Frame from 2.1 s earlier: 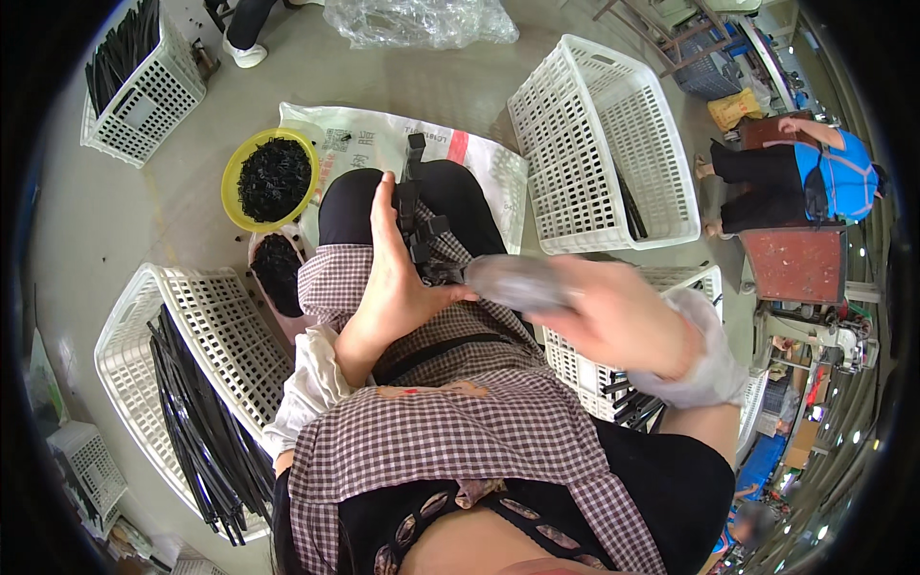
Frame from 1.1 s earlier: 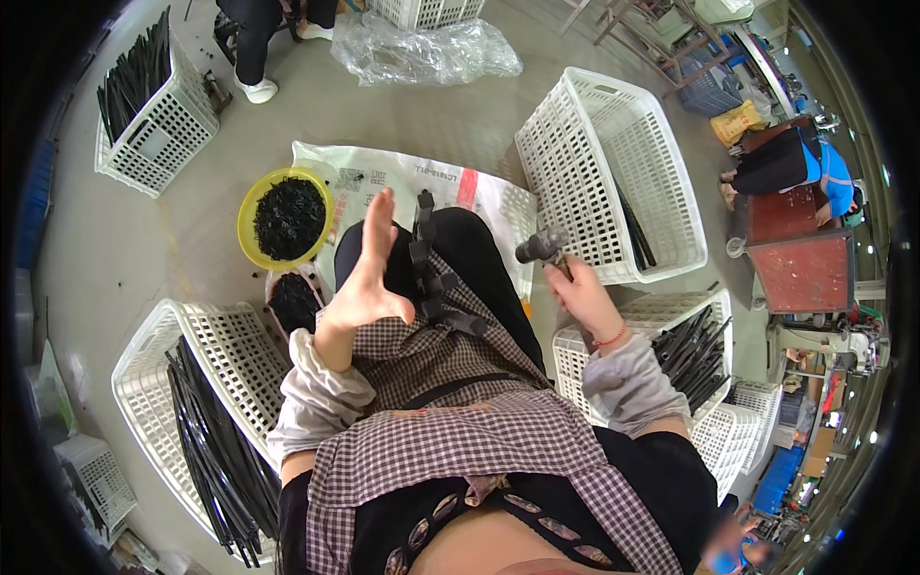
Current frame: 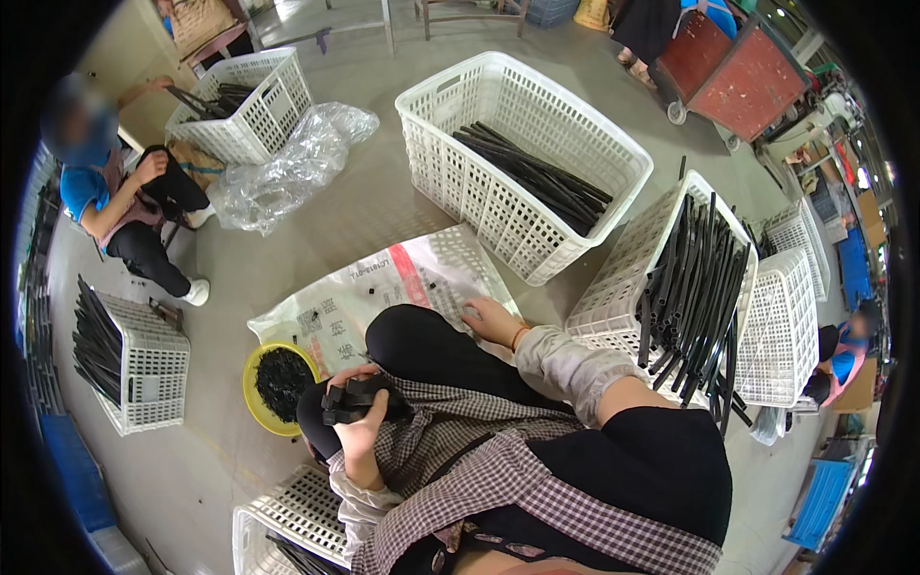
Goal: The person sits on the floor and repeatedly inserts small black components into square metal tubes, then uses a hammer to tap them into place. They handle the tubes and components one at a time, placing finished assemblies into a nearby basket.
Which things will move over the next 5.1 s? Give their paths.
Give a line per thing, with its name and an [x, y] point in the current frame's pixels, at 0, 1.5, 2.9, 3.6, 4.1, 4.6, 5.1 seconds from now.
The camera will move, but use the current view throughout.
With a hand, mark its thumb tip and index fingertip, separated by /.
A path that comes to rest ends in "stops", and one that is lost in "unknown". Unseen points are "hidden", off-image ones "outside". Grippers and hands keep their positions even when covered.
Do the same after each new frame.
bundle of black square tubes: [362, 400] [316, 461] [523, 161] [539, 175] stops
left hand: [388, 392]/[367, 369] [254, 448]/[249, 433] [329, 391]/[327, 382] [350, 372]/[346, 367] [308, 492]/[302, 488] outside [330, 542]/[302, 557]
right hand: [461, 318]/[465, 307] [443, 478]/[402, 443] [562, 194]/[563, 179] [539, 219]/[546, 214] [521, 160]/[519, 153] [391, 283]/[383, 277] [370, 335]/[367, 328]

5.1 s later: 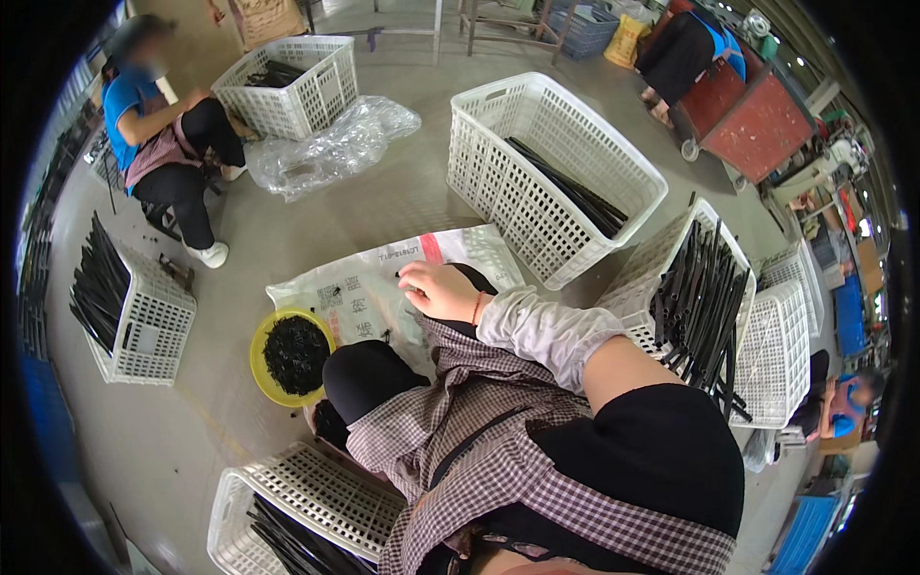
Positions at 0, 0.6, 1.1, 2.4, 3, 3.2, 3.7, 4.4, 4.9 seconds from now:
bundle of black square tubes: hidden hidden [334, 556] [353, 476] [358, 486] [361, 478] [297, 384] [220, 281] [343, 262]
single black square tube: hidden hidden hidden hidden [324, 565] [318, 554] [212, 553] hidden hidden
left hand: [319, 526]/[285, 540] [327, 506]/[319, 509] [350, 565]/[354, 550] [344, 481]/[340, 472] [367, 572]/outside outside [283, 526]/[261, 495] [295, 277]/[279, 274] [400, 298]/[380, 287]
right hand: [410, 296]/[408, 289] [412, 290]/[410, 287] [387, 311]/[389, 306] [408, 482]/[359, 473] [410, 483]/[379, 478] [405, 484]/[376, 480] [387, 432]/[325, 396] [363, 332]/[311, 272] [392, 327]/[377, 316]

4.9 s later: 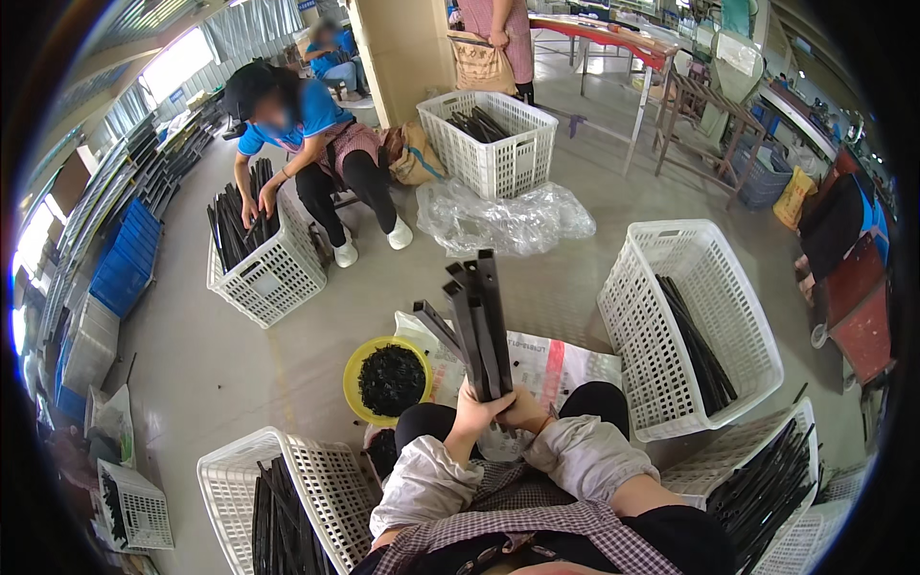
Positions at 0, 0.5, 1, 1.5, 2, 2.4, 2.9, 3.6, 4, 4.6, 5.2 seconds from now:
bundle of black square tubes: [482, 338] [509, 378] [517, 377] [520, 370] [514, 368] [510, 369] [509, 365] [502, 366] [497, 363] [495, 365] [484, 369]
left hand: [513, 394]/[501, 376] [520, 392]/[514, 378] [510, 375]/[508, 359] [500, 369]/[496, 357] [507, 364]/[503, 354] [497, 357]/[486, 346] [512, 367]/[500, 351] [508, 369]/[490, 350] [505, 367]/[488, 355] [498, 363]/[485, 349] [478, 359]/[471, 352]
right hand: [492, 411]/[485, 395] [500, 396]/[496, 381] [510, 381]/[510, 373] [512, 374]/[511, 365] [507, 375]/[507, 365] [503, 382]/[504, 367] [500, 382]/[500, 362] [506, 394]/[503, 362] [512, 388]/[501, 362] [511, 387]/[502, 372] [504, 398]/[494, 367]

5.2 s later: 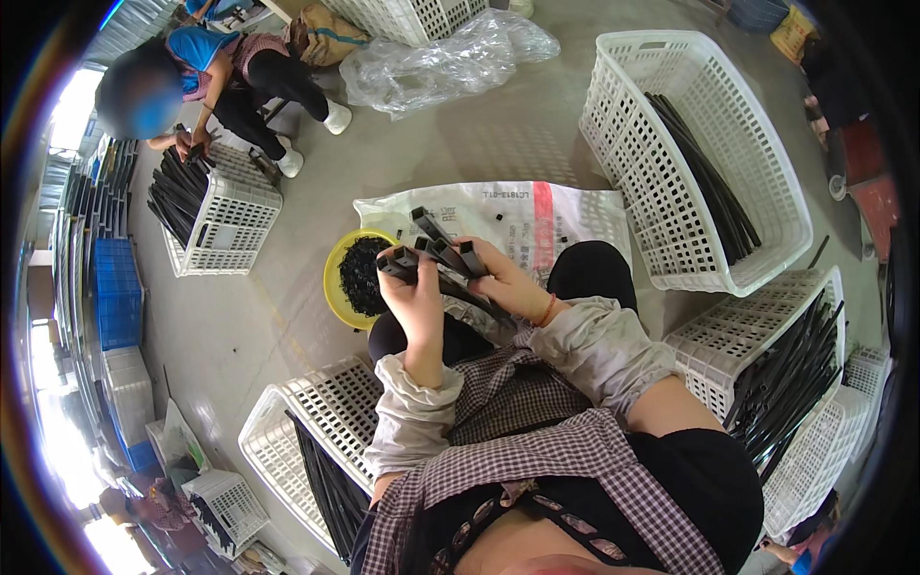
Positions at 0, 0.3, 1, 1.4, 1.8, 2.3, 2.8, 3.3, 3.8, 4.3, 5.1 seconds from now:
bundle of black square tubes: [436, 262] [438, 259] [437, 268] [458, 273] [464, 298] [380, 430] [408, 346] [427, 355] [409, 350] [488, 329] [518, 334]
left hand: [424, 253]/[411, 249] [433, 259]/[424, 249] [443, 273]/[424, 252] [443, 280]/[439, 262] [457, 329]/[423, 311] [441, 367]/[421, 352] [412, 381]/[361, 350] [410, 392]/[369, 357] [433, 349]/[400, 331] [532, 348]/[464, 301] [568, 386]/[486, 294]
right hand: [472, 289]/[450, 253] [466, 290]/[446, 243] [469, 283]/[456, 255] [470, 279]/[463, 243] [481, 279]/[488, 273] [818, 216]/[776, 238] [515, 220]/[518, 232] [506, 277]/[509, 280] [447, 311]/[427, 305] [494, 310]/[467, 291] [518, 346]/[504, 281]

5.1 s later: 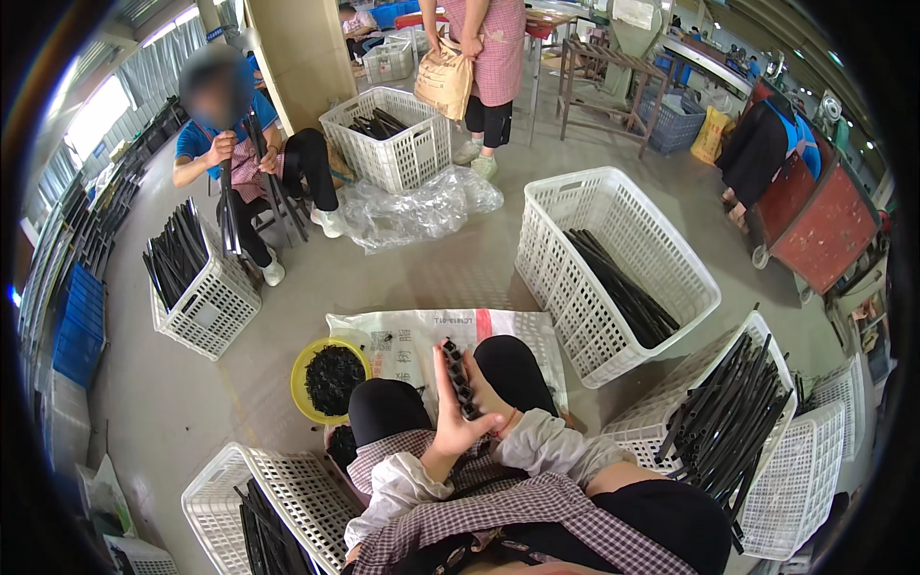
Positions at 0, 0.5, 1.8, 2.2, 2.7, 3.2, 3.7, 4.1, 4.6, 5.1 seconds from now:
bundle of black square tubes: [460, 382] [455, 383] [455, 389] [439, 398] [436, 394] [424, 394] [409, 396] [415, 408] stops
handful of black plastic end caps: hidden hidden hidden hidden [358, 461] [356, 470] [327, 464] [308, 430] [334, 372] [356, 375]
left hand: [501, 416]/[436, 350] [491, 416]/[424, 347] [487, 435]/[431, 373] [362, 453]/[356, 449] [371, 464]/[358, 452] [345, 462]/[345, 459] [314, 451]/[319, 446] [291, 415]/[298, 402] [320, 358]/[332, 353] [348, 361]/[351, 346]
right hand: [460, 390]/[450, 353] [450, 392]/[443, 355] [437, 397]/[434, 343] [443, 399]/[435, 341] [441, 405]/[439, 340] [423, 408]/[420, 344] [394, 428]/[392, 358] [499, 364]/[497, 357] [548, 441]/[553, 434] [545, 415]/[549, 416]

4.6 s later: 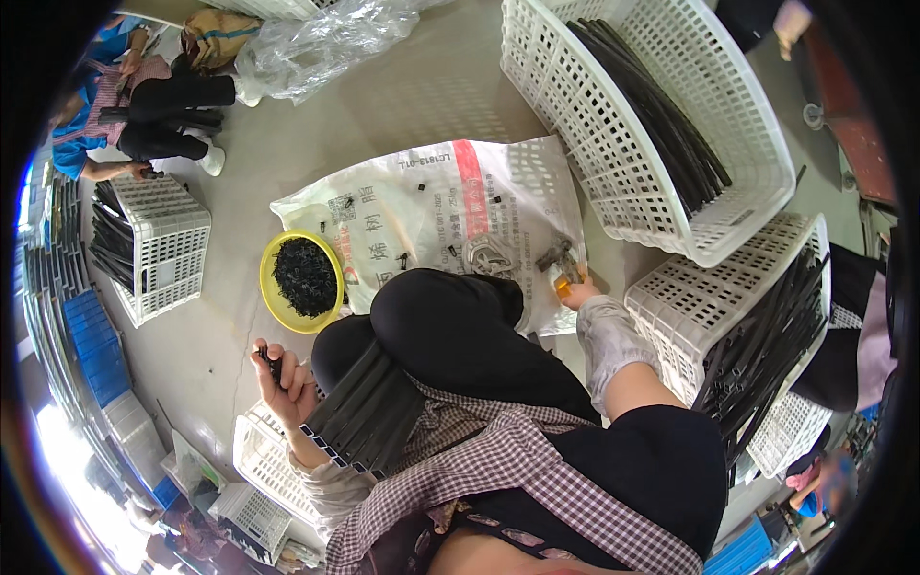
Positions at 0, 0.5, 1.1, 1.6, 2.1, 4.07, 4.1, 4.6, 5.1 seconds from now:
hammer: [563, 264] [558, 256] [601, 271] [483, 367] [381, 432] [458, 405] [458, 406] [454, 408] [423, 436]
handful of black plastic end caps: [272, 365] [294, 368] [294, 436] [313, 427] [313, 426] [328, 442] [328, 442] [324, 436] hidden
left hand: [250, 357]/[258, 343] [276, 358]/[273, 327] [325, 432]/[301, 414] [338, 429]/[315, 410] [338, 430]/[311, 404] [350, 436]/[325, 424] [348, 437]/[324, 424] [338, 442]/[335, 437] [344, 444]/[326, 440]
right hand: [562, 300]/[567, 287] [557, 260]/[562, 259] [585, 291]/[580, 273] [479, 399]/[474, 363] [402, 456]/[364, 416] [464, 442]/[472, 402] [464, 442]/[472, 402] [461, 443]/[462, 400] [437, 466]/[425, 428]

